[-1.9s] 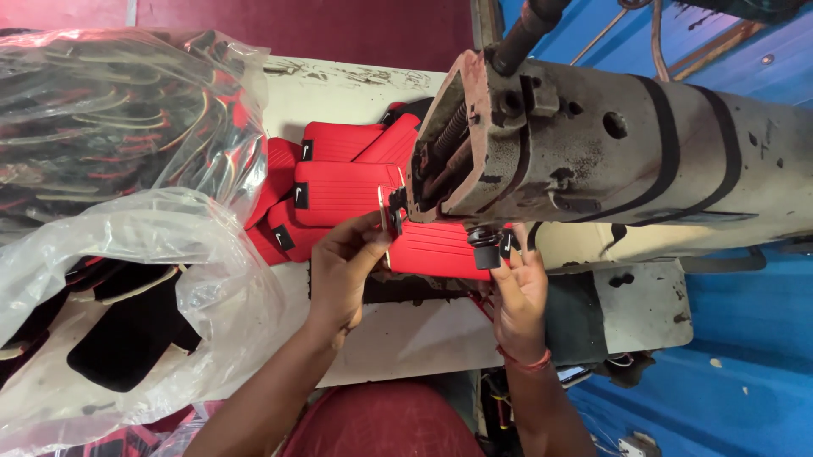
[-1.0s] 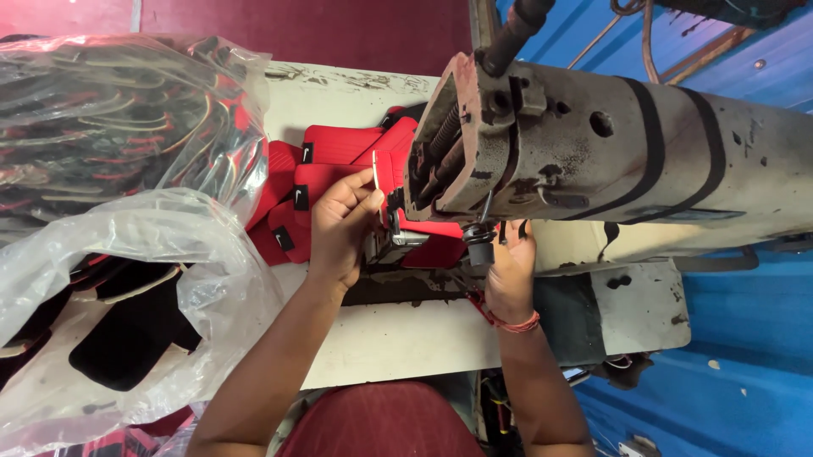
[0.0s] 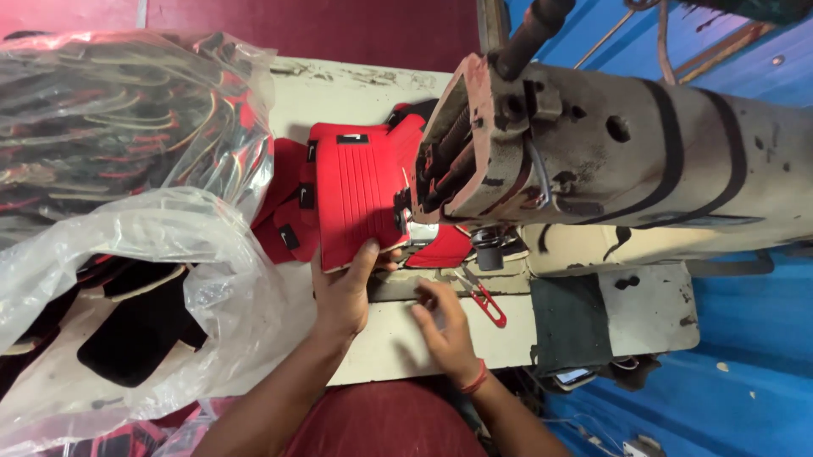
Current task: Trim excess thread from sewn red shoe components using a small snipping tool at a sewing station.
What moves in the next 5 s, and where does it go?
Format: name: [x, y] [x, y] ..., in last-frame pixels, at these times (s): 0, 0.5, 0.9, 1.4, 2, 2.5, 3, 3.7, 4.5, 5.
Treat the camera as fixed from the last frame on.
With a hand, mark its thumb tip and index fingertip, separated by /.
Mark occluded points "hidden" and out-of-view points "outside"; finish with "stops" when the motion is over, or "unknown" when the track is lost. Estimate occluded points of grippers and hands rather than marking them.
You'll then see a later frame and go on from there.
red padded shoe tongue: [358, 197] [355, 194] [357, 202] [328, 242] [335, 249] [333, 232] [332, 207] [334, 197] [334, 197] [435, 290]
left hand: [372, 241]/[376, 228] [365, 231]/[368, 223] [324, 219]/[355, 215] [351, 265]/[334, 225] [361, 274]/[344, 241] [362, 252]/[346, 218] [355, 222]/[344, 201] [352, 211]/[336, 186] [280, 211]/[278, 181] [410, 401]/[427, 374]
right hand: [424, 305]/[431, 276] [404, 322]/[405, 302] [403, 323]/[404, 306] [401, 325]/[402, 307] [401, 322]/[403, 307] [401, 322]/[401, 305] [400, 321]/[401, 305] [401, 320]/[401, 304] [401, 323]/[400, 307] [466, 325]/[445, 298]

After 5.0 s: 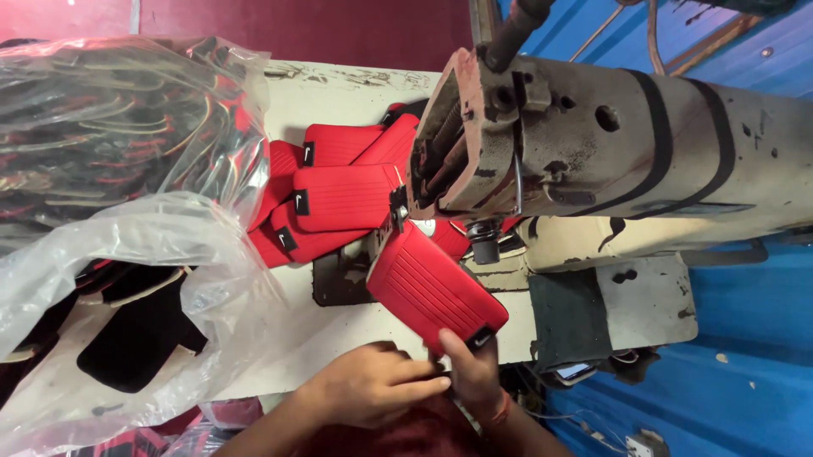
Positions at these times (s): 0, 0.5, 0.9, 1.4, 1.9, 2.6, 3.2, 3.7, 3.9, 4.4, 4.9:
red padded shoe tongue: [436, 289] [455, 280] [453, 272] [453, 257] [444, 235] [394, 175] [392, 160] [356, 203] [353, 202] [347, 193] [335, 218]
left hand: [412, 401]/[428, 373] [394, 280]/[389, 248] [385, 278]/[388, 261] [388, 254]/[386, 240] [383, 220]/[372, 219] [381, 199]/[380, 188] [388, 190]/[385, 197] [378, 240]/[377, 227] [384, 241]/[383, 230] [370, 231]/[371, 221] [338, 233]/[338, 203]
right hand: [466, 323]/[445, 297] [496, 314]/[492, 286] [495, 309]/[522, 267] [499, 277]/[520, 235] [499, 244]/[517, 207] [491, 224]/[503, 187] [477, 211]/[473, 198] [458, 266]/[461, 244] [422, 296]/[421, 280] [403, 306]/[401, 296] [403, 307]/[400, 299]

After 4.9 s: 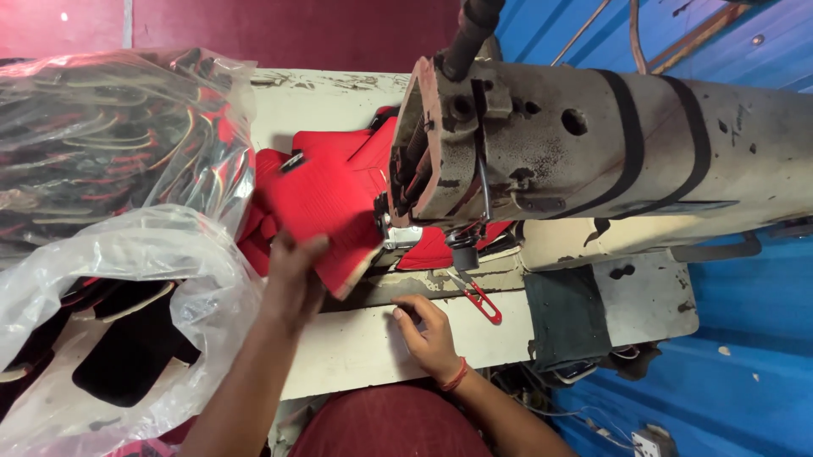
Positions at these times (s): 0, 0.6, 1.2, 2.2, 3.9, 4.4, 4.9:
red padded shoe tongue: [324, 226] [330, 264] [334, 255] [320, 215] [378, 93] [374, 117] [370, 138]
left hand: [327, 241]/[327, 210] [346, 283]/[358, 276] [358, 270]/[361, 256] [344, 223]/[353, 218] [412, 133]/[403, 96] [379, 112]/[402, 103] [377, 141]/[383, 118]
right hand: [398, 311]/[395, 303] [397, 312]/[397, 311] [397, 312]/[394, 305] [627, 246]/[664, 236] outside unknown

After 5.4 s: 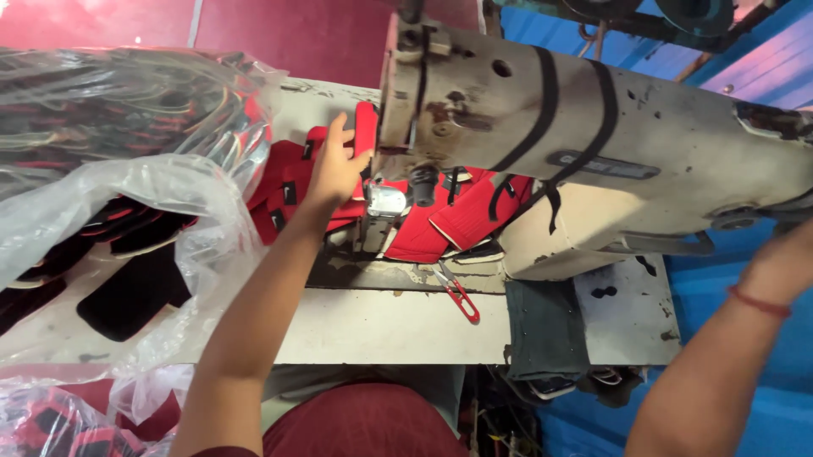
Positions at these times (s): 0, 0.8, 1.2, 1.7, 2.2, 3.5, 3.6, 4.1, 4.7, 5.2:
red padded shoe tongue: [365, 137] [372, 157] stops
clear plastic bag of shoe tongues: [131, 206] [131, 206] [131, 206] [131, 206] [131, 206] [118, 224] [120, 230] [120, 233] [134, 211] [168, 220]
stack of red shoe tongues: hidden hidden hidden hidden hidden hidden hidden hidden [10, 358] [346, 346]
left hand: [367, 151]/[344, 116] [167, 268]/[111, 230] [138, 260]/[116, 237] [144, 235]/[141, 218] [154, 303]/[148, 263] [205, 291]/[170, 246] [198, 290]/[167, 250] [176, 271]/[168, 233] outside [304, 351]/[315, 310]
right hand: outside/[804, 186] [379, 325]/[385, 309] [391, 314]/[397, 303] [390, 315]/[396, 305] [387, 318]/[393, 309] [259, 287]/[260, 270] [288, 286]/[285, 271] [306, 289]/[309, 260] [272, 284]/[277, 250] [446, 302]/[413, 284]

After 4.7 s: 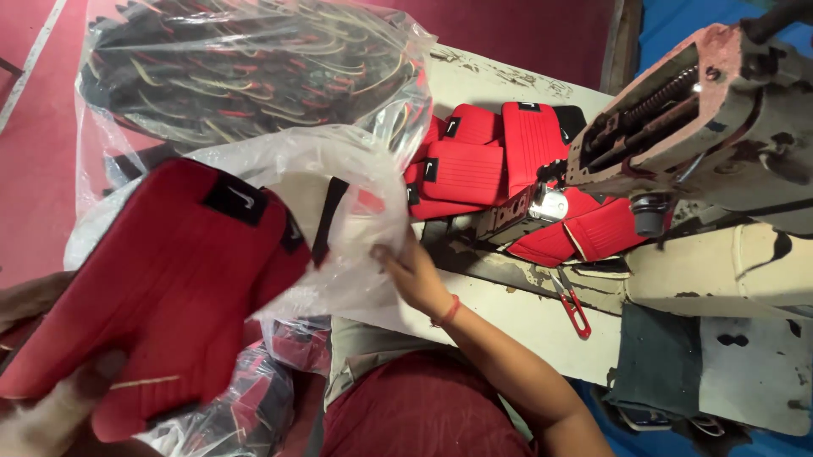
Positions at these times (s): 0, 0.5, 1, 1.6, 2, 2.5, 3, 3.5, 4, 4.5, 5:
clear plastic bag of shoe tongues: [254, 159] [303, 169] stops
stack of red shoe tongues: [171, 298] [460, 332] [490, 319] [492, 318] [488, 316] [499, 316] [540, 308] [536, 306] [504, 307] [507, 288] [506, 289]
red padded shoe tongue: hidden hidden hidden hidden hidden [505, 299] [604, 312] [550, 315] [503, 305] [510, 283] [507, 282]
left hand: [113, 363]/[79, 281] [419, 332]/[424, 290] [458, 331]/[463, 275] [460, 320]/[448, 278] [442, 290]/[439, 277] [452, 300]/[458, 284] [458, 307]/[445, 286] [492, 319]/[494, 269] [476, 308]/[496, 271] [446, 259]/[443, 232] [499, 395]/[510, 381]
right hand: [378, 255]/[385, 220] [576, 307]/[531, 280] [583, 289]/[575, 271] [530, 359]/[530, 328] [516, 382]/[517, 351] [543, 312]/[534, 290] [653, 334]/[647, 309] [549, 346]/[551, 313] [506, 368]/[502, 331] [533, 315]/[561, 287] [534, 298]/[569, 260]

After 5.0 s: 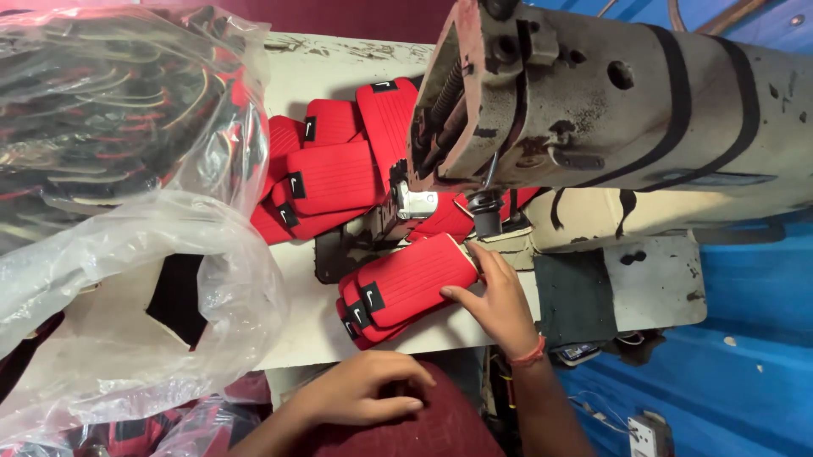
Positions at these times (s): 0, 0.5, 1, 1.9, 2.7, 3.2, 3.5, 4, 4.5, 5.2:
red thread snips: [482, 279] [482, 279] [482, 279] [493, 272] [488, 260] [456, 214] [460, 195] [492, 255] [509, 278] [523, 291]
red padded shoe tongue: [415, 279] [365, 298] [330, 185] [334, 181] [338, 174] [339, 167] [344, 161] [332, 170] [314, 170] [317, 235]
left hand: [415, 406]/[427, 387] [441, 353]/[431, 310] [366, 202]/[373, 197] [380, 204]/[384, 197] [378, 176]/[394, 166] [385, 146]/[401, 133] [350, 189]/[364, 175] [359, 139]/[373, 120] [280, 155]/[307, 129] [222, 192]/[274, 182]
right hand: [444, 289]/[471, 241] [428, 284]/[441, 258] [444, 287]/[445, 272] [484, 279]/[500, 263] [494, 275]/[484, 256] [449, 226]/[488, 244] [447, 209]/[454, 202] [479, 258]/[495, 234] [488, 282]/[500, 262] [406, 320]/[408, 279]

